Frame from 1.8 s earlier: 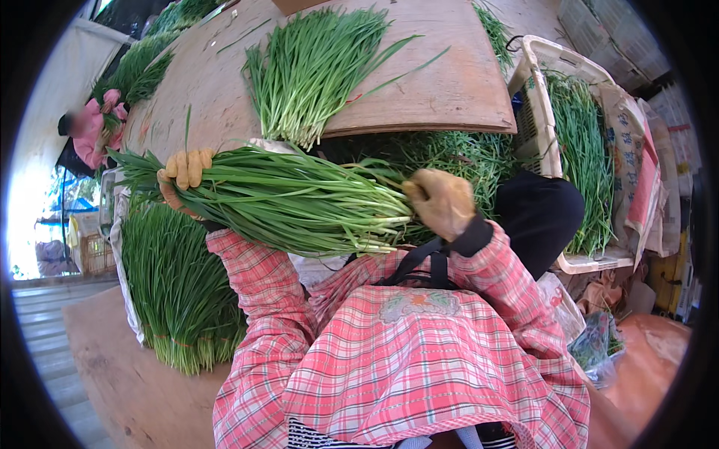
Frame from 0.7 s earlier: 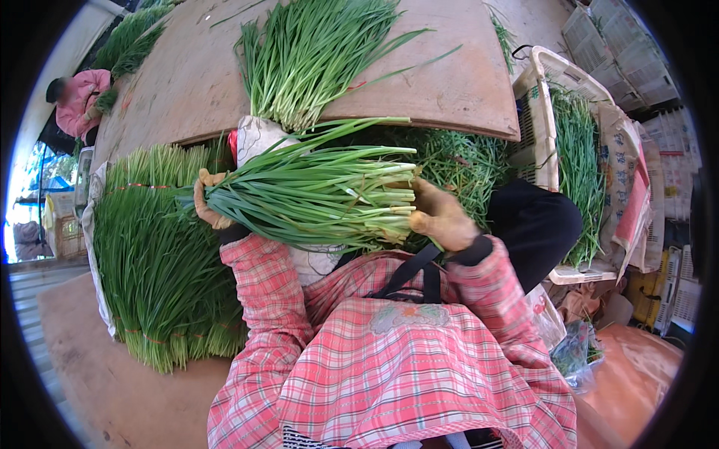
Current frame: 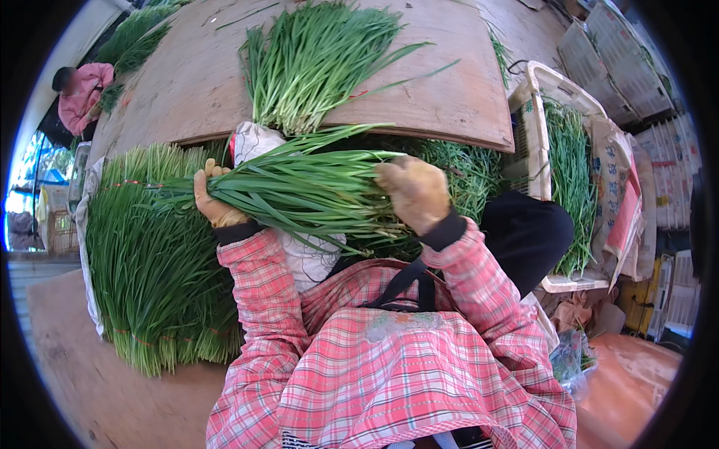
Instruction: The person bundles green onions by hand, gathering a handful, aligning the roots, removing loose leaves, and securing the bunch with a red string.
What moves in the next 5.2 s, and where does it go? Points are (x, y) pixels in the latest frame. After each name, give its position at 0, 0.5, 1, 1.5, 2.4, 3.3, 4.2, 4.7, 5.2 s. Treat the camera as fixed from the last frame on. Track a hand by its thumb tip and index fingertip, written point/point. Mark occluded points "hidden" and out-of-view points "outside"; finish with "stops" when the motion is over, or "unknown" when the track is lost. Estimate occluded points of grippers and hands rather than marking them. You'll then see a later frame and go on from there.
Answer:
bunch of green onions: (301, 189) (306, 183) (307, 185) (306, 185) (301, 184) (282, 187) (299, 189) stops
left hand: (197, 175)/(208, 163) (206, 170)/(218, 160) (206, 172)/(214, 168) (204, 176)/(213, 166) (207, 171)/(217, 166) (200, 193)/(208, 179) (211, 179)/(224, 164) (196, 182)/(208, 173) (198, 180)/(209, 173)
right hand: (385, 181)/(381, 169) (528, 189)/(534, 182) (383, 172)/(380, 167) (392, 205)/(416, 164) (372, 212)/(385, 213) (468, 438)/(428, 446) (395, 437)/outside (399, 235)/(405, 214) (382, 209)/(391, 203)

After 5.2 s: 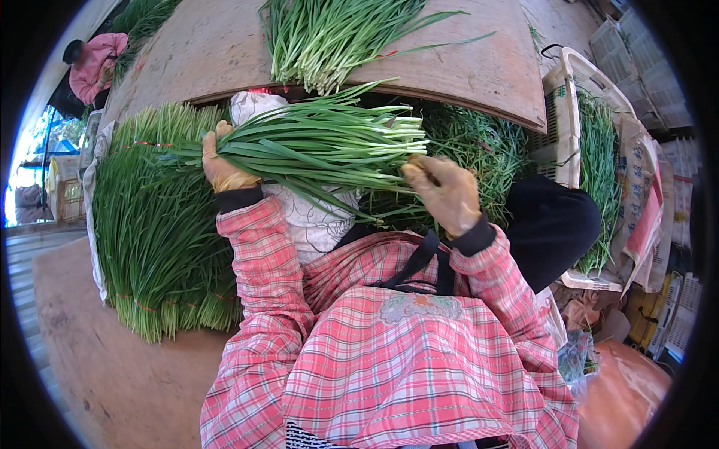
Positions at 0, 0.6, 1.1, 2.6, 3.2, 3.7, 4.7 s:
bunch of green onions: (317, 144) (315, 145) (318, 142) (307, 132) stops
left hand: (209, 134)/(222, 126) (205, 144)/(219, 133) (209, 140)/(223, 130) (208, 148)/(225, 133) (206, 148)/(221, 132) (206, 146)/(221, 131) (205, 154)/(220, 136)
right hand: (407, 173)/(416, 168) (486, 177)/(502, 174) (417, 155)/(411, 160) (469, 165)/(476, 151) (429, 153)/(433, 162) (380, 169)/(379, 168) (446, 188)/(447, 190)

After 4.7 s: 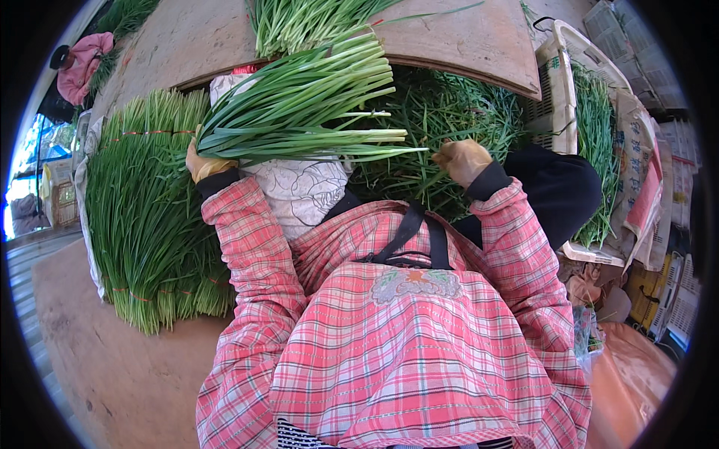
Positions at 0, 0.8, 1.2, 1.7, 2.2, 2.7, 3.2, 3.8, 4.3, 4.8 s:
bunch of green onions: (294, 110) (289, 122) (297, 127) (299, 121) (301, 124) (298, 125) (309, 123) (294, 142) (298, 151) (301, 152)
left hand: (191, 137)/(206, 119) (202, 138)/(212, 124) (195, 143)/(202, 127) (198, 132)/(205, 132) (201, 129)/(209, 120) (207, 123)/(214, 114) (203, 126)/(209, 118) (193, 135)/(199, 125) (187, 145)/(194, 135) (189, 144)/(194, 135)
right hand: (439, 158)/(440, 161) (406, 122)/(403, 102) (411, 123)/(401, 116) (457, 104)/(461, 81) (393, 103)/(392, 97) (366, 98)/(356, 84) (421, 71)/(412, 61) (376, 137)/(386, 126) (393, 140)/(397, 127) (406, 130)/(410, 123)

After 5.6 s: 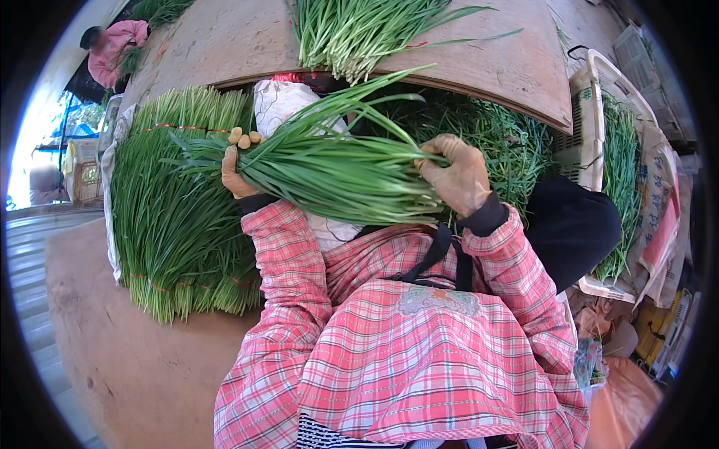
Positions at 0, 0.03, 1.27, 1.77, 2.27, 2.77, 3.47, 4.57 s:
bunch of green onions: (334, 168) (334, 170) (327, 179) (326, 191) (341, 170) (337, 168) (335, 178) (327, 181)
left hand: (228, 148)/(233, 133) (230, 146)/(235, 131) (217, 159)/(222, 150) (216, 155)/(222, 147) (217, 142)/(227, 143) (223, 150)/(231, 131) (221, 155)/(227, 149) (216, 164)/(224, 171)
right hand: (417, 162)/(423, 151) (421, 158)/(427, 148) (457, 200)/(458, 202) (403, 205)/(400, 182) (485, 153)/(489, 145) (423, 177)/(411, 158) (536, 184)/(541, 177) (467, 174)/(471, 172)

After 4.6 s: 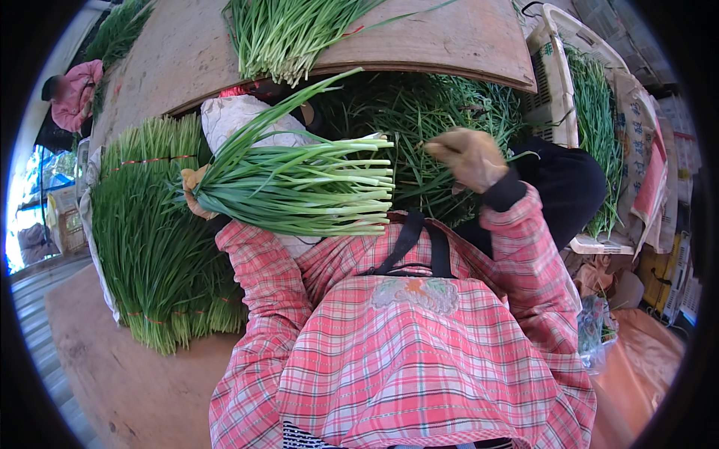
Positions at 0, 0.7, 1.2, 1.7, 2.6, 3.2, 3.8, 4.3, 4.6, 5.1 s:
bunch of green onions: (294, 182) (299, 192) (291, 203) (296, 208) (296, 208) (297, 204) (301, 207) (298, 204) (295, 205) (303, 160)
left hand: (183, 184)/(192, 189) (189, 189)/(193, 194) (185, 192)/(187, 187) (185, 188)/(190, 196) (187, 188)/(188, 177) (188, 191)/(189, 179) (189, 198)/(188, 188) (186, 180)/(189, 174) (178, 186)/(183, 187) outside
right hand: (434, 154)/(439, 150) (417, 186)/(416, 175) (372, 221)/(360, 201) (375, 228)/(360, 213) (435, 198)/(431, 170) (414, 197)/(419, 177) (482, 169)/(491, 158) (409, 212)/(420, 209) (492, 183)/(482, 163) (408, 194)/(433, 58)

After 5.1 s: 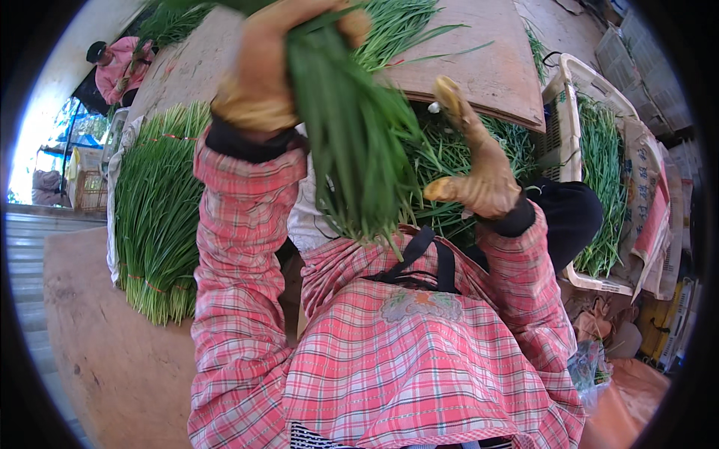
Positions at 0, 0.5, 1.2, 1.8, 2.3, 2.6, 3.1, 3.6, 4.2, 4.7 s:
bunch of green onions: (351, 135) (484, 146) (441, 102) (442, 113) (445, 112) (445, 110) (457, 109) (453, 109) (430, 90) (378, 100)
left hand: outside outside/(513, 12) (424, 140)/(445, 153) (414, 139)/(457, 156) (410, 135)/(462, 152) (423, 150)/(468, 160) (453, 194)/(454, 176) (450, 199)/(452, 175) (423, 201)/(427, 167) (385, 209)/(388, 179)
right hand: (421, 186)/(449, 85) (509, 146)/(455, 89) (480, 134)/(455, 130) (461, 171)/(473, 165) (461, 206)/(454, 208) (453, 192)/(455, 196) (458, 156)/(465, 151) (451, 153)/(464, 146) (453, 163)/(459, 148) (441, 141)/(437, 130)

